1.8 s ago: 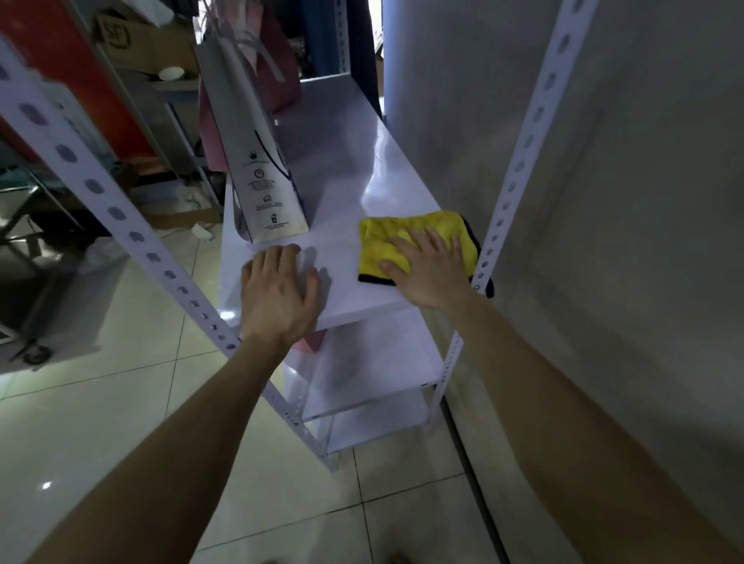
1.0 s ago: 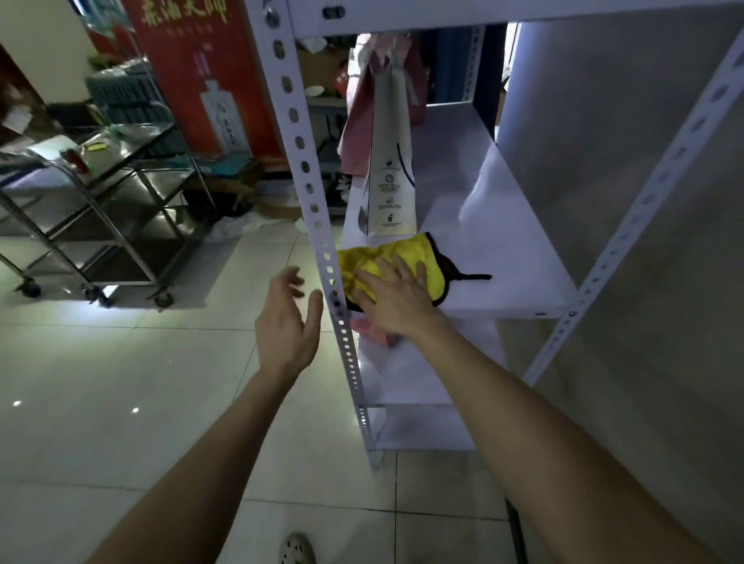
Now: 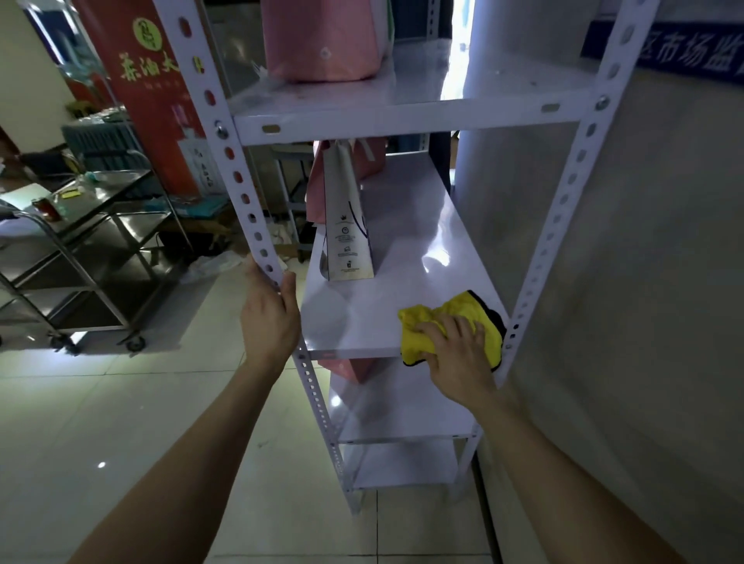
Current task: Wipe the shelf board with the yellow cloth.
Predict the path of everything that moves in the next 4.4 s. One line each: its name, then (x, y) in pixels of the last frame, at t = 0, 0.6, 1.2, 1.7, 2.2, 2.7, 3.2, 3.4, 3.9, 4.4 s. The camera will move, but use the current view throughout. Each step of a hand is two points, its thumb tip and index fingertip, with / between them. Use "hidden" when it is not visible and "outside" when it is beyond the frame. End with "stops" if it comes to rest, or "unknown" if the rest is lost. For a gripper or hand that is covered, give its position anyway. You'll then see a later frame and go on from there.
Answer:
yellow cloth with black trim: (451, 326) (408, 243) (348, 87) (325, 74) (354, 70) (375, 83) (476, 72) (468, 59) (479, 59) (460, 60)
left hand: (286, 271)/(258, 257) (225, 168)/(215, 141) outside outside outside outside (348, 42)/(333, 56) (345, 59)/(333, 66) (342, 55)/(330, 64) (344, 62)/(332, 71)
right hand: (431, 358)/(424, 327) (411, 226)/(429, 178) (301, 92)/(306, 62) (252, 78)/(259, 79) (300, 62)/(319, 63) (334, 83)/(332, 61) (454, 67)/(459, 72) (456, 55)/(459, 62) (472, 59)/(471, 45) (468, 57)/(463, 50)

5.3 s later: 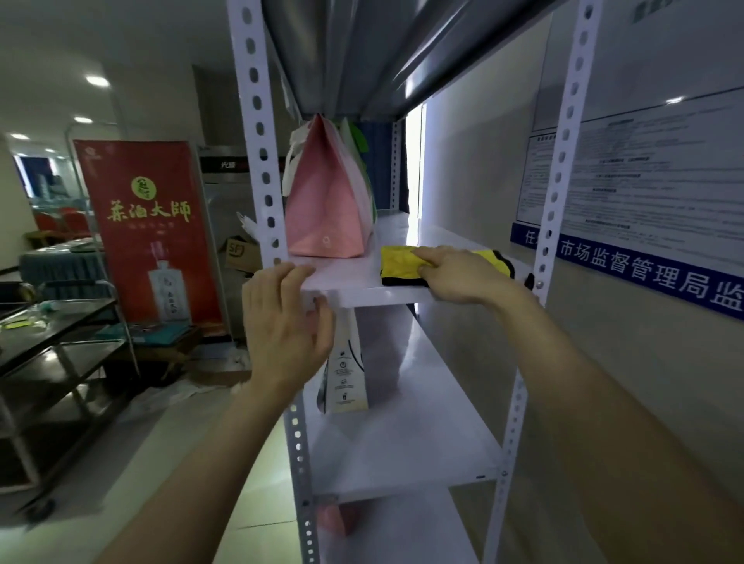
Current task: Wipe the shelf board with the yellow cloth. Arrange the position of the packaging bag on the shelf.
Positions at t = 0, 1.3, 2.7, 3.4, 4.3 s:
yellow cloth with black trim: (436, 264) (409, 377) (397, 472) stops
left hand: (319, 295)/(301, 268) (306, 374)/(283, 351) (232, 557)/(232, 535) outside/(87, 563) (206, 379)/(215, 374)
right hand: (425, 265)/(409, 245) (433, 408)/(417, 371) outside outside/(176, 561) (226, 406)/(244, 400)

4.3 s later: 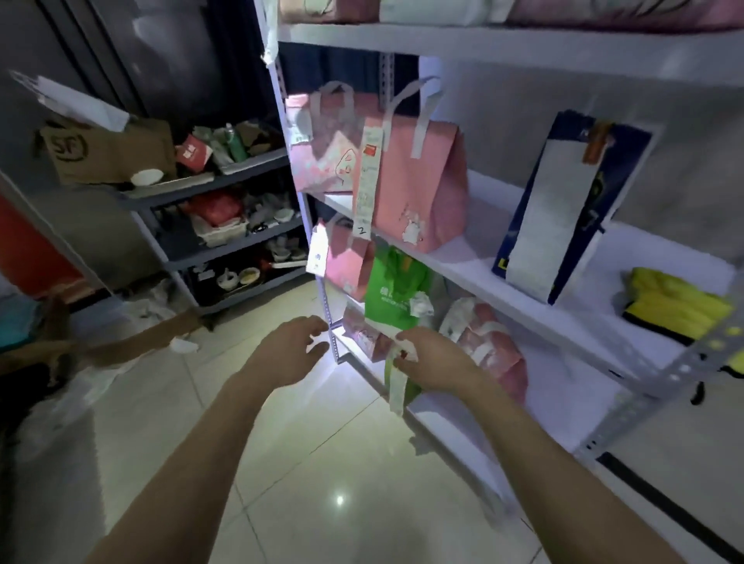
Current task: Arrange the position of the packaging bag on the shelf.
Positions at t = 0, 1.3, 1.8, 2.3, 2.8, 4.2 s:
blue and white paper bag: (570, 209) (512, 191) (518, 189) (464, 194) (463, 189) (438, 174)
green bag numbered 14: (436, 12) (436, 12) (436, 12) (436, 12) (436, 12) outside
plain pink bag numbered 2: (413, 180) (413, 180) (393, 176) (389, 166) (387, 161) (383, 162)
left hand: (324, 342)/(326, 330) (418, 235)/(429, 214) (414, 221)/(396, 214) (411, 219)/(401, 206) (404, 218)/(404, 204) outside
right hand: (396, 359)/(400, 340) (467, 268)/(496, 245) (479, 242)/(484, 248) (466, 250)/(463, 242) (450, 240)/(465, 239) outside

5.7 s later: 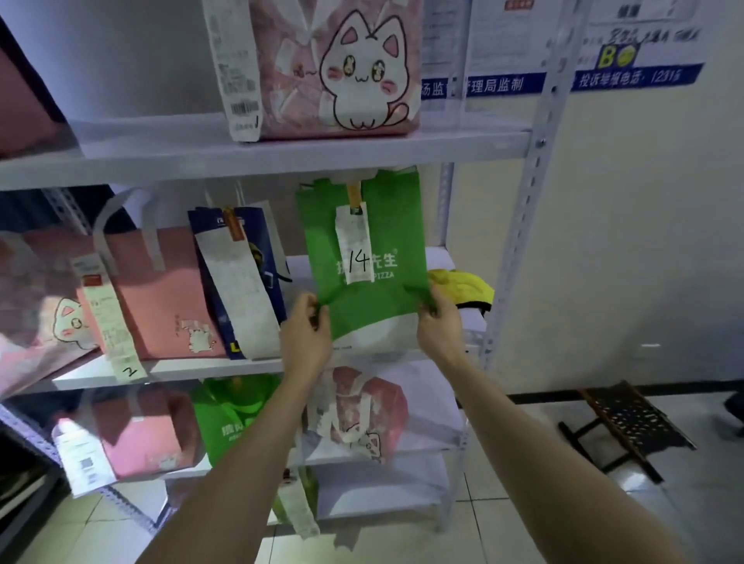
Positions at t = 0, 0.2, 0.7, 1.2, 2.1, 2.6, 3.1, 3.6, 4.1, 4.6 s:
pink cat-print bag numbered 1: (320, 67) (320, 67) (320, 67) (320, 67) (320, 67) (320, 67) (320, 67) (305, 20) (78, 34) (62, 29)
pink cat-print bag numbered 3: (21, 105) (21, 105) (21, 105) (21, 105) (21, 105) (21, 105) (21, 105) (21, 105) (21, 105) outside
left hand: (324, 308)/(324, 310) (327, 307)/(325, 309) (322, 332)/(319, 320) (308, 469)/(307, 458) outside/(15, 413) (17, 369)/(33, 360) (168, 198)/(175, 182) (281, 136)/(220, 32) (82, 161)/(0, 62) outside
right hand: (428, 313)/(412, 285) (423, 323)/(411, 290) (432, 339)/(429, 323) (396, 462)/(389, 448) (86, 405)/(106, 378) (100, 360)/(122, 342) (286, 208)/(290, 205) (338, 109)/(396, 92) (132, 129)/(194, 104) outside

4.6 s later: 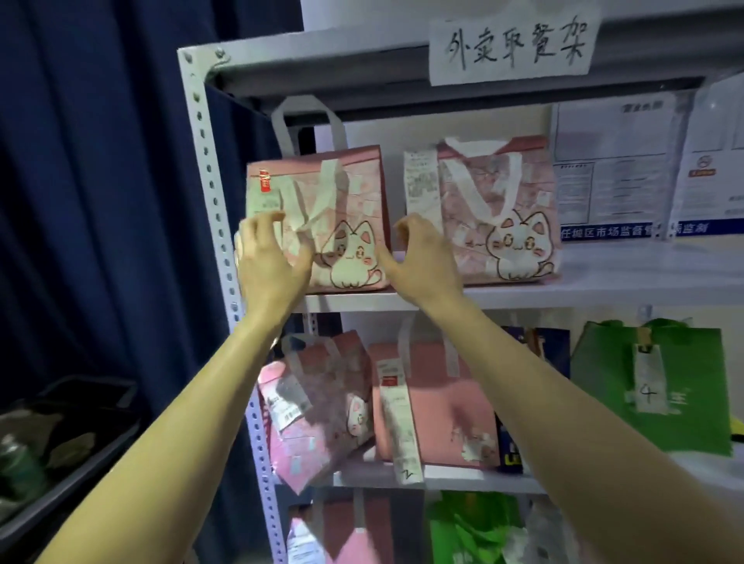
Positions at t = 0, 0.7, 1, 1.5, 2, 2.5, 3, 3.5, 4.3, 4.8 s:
pink cat-print bag numbered 1: (486, 213) (486, 213) (486, 213) (486, 213) (486, 213) (486, 213) (486, 213) (352, 218) (304, 225) (304, 225)
pink cat-print bag numbered 3: (320, 221) (296, 223) (353, 220) (645, 197) (649, 195) (633, 205) (677, 207) stops
left hand: (306, 238)/(284, 216) (283, 307)/(235, 268) (376, 341)/(314, 291) (712, 298)/(654, 243) (685, 261)/(669, 217) (673, 261)/(640, 225) (467, 243)/(423, 226) (345, 270)/(302, 237) (351, 370)/(335, 354) (386, 415)/(385, 416)
right hand: (378, 244)/(398, 231) (344, 296)/(383, 265) (449, 331)/(499, 277) outside outside outside (537, 260)/(557, 241) (383, 273)/(409, 255) (445, 330)/(448, 323) (481, 434)/(495, 434)

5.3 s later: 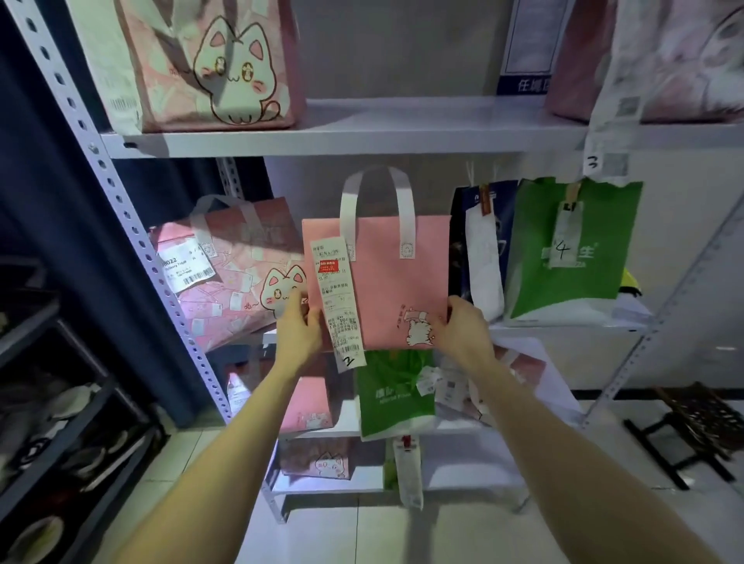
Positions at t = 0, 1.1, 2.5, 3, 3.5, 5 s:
blue and white paper bag: (481, 250) (481, 250) (481, 250) (481, 250) (481, 250) (440, 260)
pink cat-print bag numbered 3: (651, 58) (651, 58) (651, 58) (626, 38) (592, 34) (624, 76)
plain pink bag numbered 2: (378, 283) (399, 80) (417, 32) stops
left hand: (318, 302)/(322, 296) (254, 147)/(256, 139) (400, 88)/(410, 42) (613, 107)/(621, 59) (587, 127)/(582, 71) (455, 291)/(446, 297)
right hand: (434, 316)/(440, 313) (510, 145)/(520, 135) (611, 65)/(612, 53) (741, 80)/outside (686, 110)/(713, 86) (524, 333)/(516, 320)

